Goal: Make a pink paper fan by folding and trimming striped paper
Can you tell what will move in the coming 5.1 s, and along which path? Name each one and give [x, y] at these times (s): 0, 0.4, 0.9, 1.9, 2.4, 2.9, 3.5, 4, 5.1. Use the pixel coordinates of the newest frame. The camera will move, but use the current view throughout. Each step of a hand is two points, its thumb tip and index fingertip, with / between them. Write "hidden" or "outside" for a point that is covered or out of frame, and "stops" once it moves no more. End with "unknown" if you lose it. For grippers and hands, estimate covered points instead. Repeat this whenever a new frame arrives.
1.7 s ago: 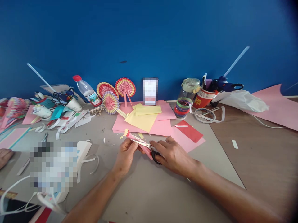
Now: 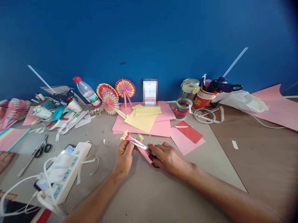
pleated pink paper with red and yellow edges: [139, 147] [140, 147] [141, 149] hidden hidden [143, 152] [144, 152] [144, 153] [145, 157]
right hand: [154, 156]/[148, 148] [155, 156]/[149, 152] [154, 158]/[151, 154] [161, 163]/[150, 148] [156, 158]/[149, 145] [154, 158]/[149, 153] [154, 161]/[149, 157] [154, 161]/[148, 156] [154, 163]/[149, 159]

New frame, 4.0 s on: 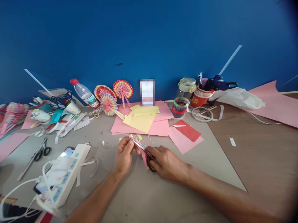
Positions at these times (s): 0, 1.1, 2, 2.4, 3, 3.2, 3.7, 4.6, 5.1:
black-handled scissors: [146, 152] [145, 153] [147, 153] [147, 152] [165, 133] [172, 129] [179, 130] [186, 132] [186, 132]
pleated pink paper with red and yellow edges: [142, 153] [144, 157] [146, 160] [147, 159] [143, 158] [143, 157] [145, 158] [138, 154] [141, 154]
left hand: [134, 140]/[135, 143] [137, 141]/[138, 148] [141, 143]/[140, 151] [140, 143]/[140, 151] [136, 138]/[135, 144] [135, 139]/[135, 143] [136, 141]/[137, 141] [131, 140]/[133, 140] [131, 141]/[133, 141]
right hand: [153, 161]/[146, 156] [153, 163]/[147, 159] [153, 162]/[145, 157] [155, 161]/[148, 160] [170, 139]/[166, 132] [179, 136]/[176, 135] [190, 138]/[183, 131] [140, 162]/[138, 155] [144, 150]/[145, 160]

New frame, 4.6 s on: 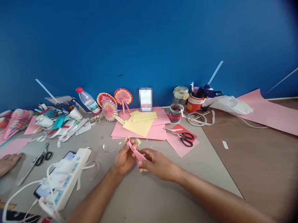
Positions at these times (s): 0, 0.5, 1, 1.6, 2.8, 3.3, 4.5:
pleated pink paper with red and yellow edges: [137, 155] [140, 155] [140, 153] [141, 153] [155, 154] [159, 163] [159, 165]
left hand: [131, 143]/[133, 143] [131, 143]/[132, 144] [134, 147]/[137, 146] [139, 149]/[139, 151] [140, 151]/[138, 152] [146, 156]/[144, 162] [142, 151]/[143, 154]
right hand: [138, 163]/[137, 157] [142, 152]/[144, 161] [145, 159]/[148, 161] [145, 159]/[146, 162] [166, 152]/[176, 163] [199, 125]/[194, 124] [182, 126]/[177, 126]

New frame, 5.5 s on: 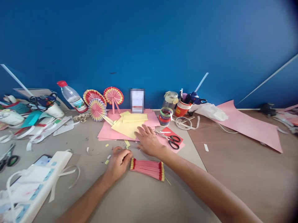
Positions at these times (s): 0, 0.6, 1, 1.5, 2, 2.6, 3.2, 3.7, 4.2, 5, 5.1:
thin white tape roll: [183, 123] [183, 123] [183, 123] [183, 123] [183, 123] [184, 122] [170, 129] [148, 147] [154, 138] [152, 139] [152, 140]
left hand: [130, 152]/[131, 158] [128, 152]/[130, 157] [129, 152]/[131, 156] [131, 152]/[133, 150] [135, 143]/[139, 140] [148, 146]/[151, 148] [147, 142]/[149, 138] [140, 144]/[142, 144] [144, 149]/[143, 134] [144, 149]/[144, 151] [143, 149]/[143, 151]
right hand: [138, 145]/[136, 134] [140, 127]/[141, 129] [141, 146]/[142, 148] [151, 139]/[144, 133] [151, 135]/[145, 125] [183, 128]/[180, 125] [182, 129]/[180, 134] [159, 152]/[156, 153] [151, 148]/[152, 151] [155, 153]/[151, 151] [155, 153]/[150, 151]

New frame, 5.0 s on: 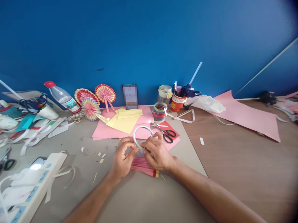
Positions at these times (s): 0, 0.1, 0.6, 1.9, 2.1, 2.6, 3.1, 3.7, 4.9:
thin white tape roll: [143, 137] [143, 137] [147, 142] [152, 149] [153, 152] [154, 145] [148, 148] [146, 148] hidden
left hand: [136, 148]/[135, 150] [135, 147]/[134, 149] [131, 146]/[129, 150] [127, 152]/[125, 156] stops
right hand: [146, 150]/[142, 149] [146, 150]/[142, 149] [143, 147]/[149, 151] [152, 155]/[155, 160] [154, 155]/[155, 160] [155, 153]/[155, 156] [139, 120]/[134, 110] [129, 102]/[141, 93] [124, 99]/[139, 97]

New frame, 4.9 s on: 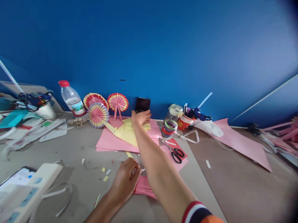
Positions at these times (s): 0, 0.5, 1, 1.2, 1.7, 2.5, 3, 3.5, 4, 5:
thin white tape roll: hidden [149, 168] [163, 170] stops
right hand: [135, 110]/[149, 110] [136, 112]/[150, 110] [143, 125]/[138, 119] [147, 116]/[142, 108] [147, 123]/[142, 117] [146, 125]/[141, 117] [146, 122]/[141, 115] [148, 122]/[141, 111] [146, 125]/[140, 120] [145, 126]/[140, 122]

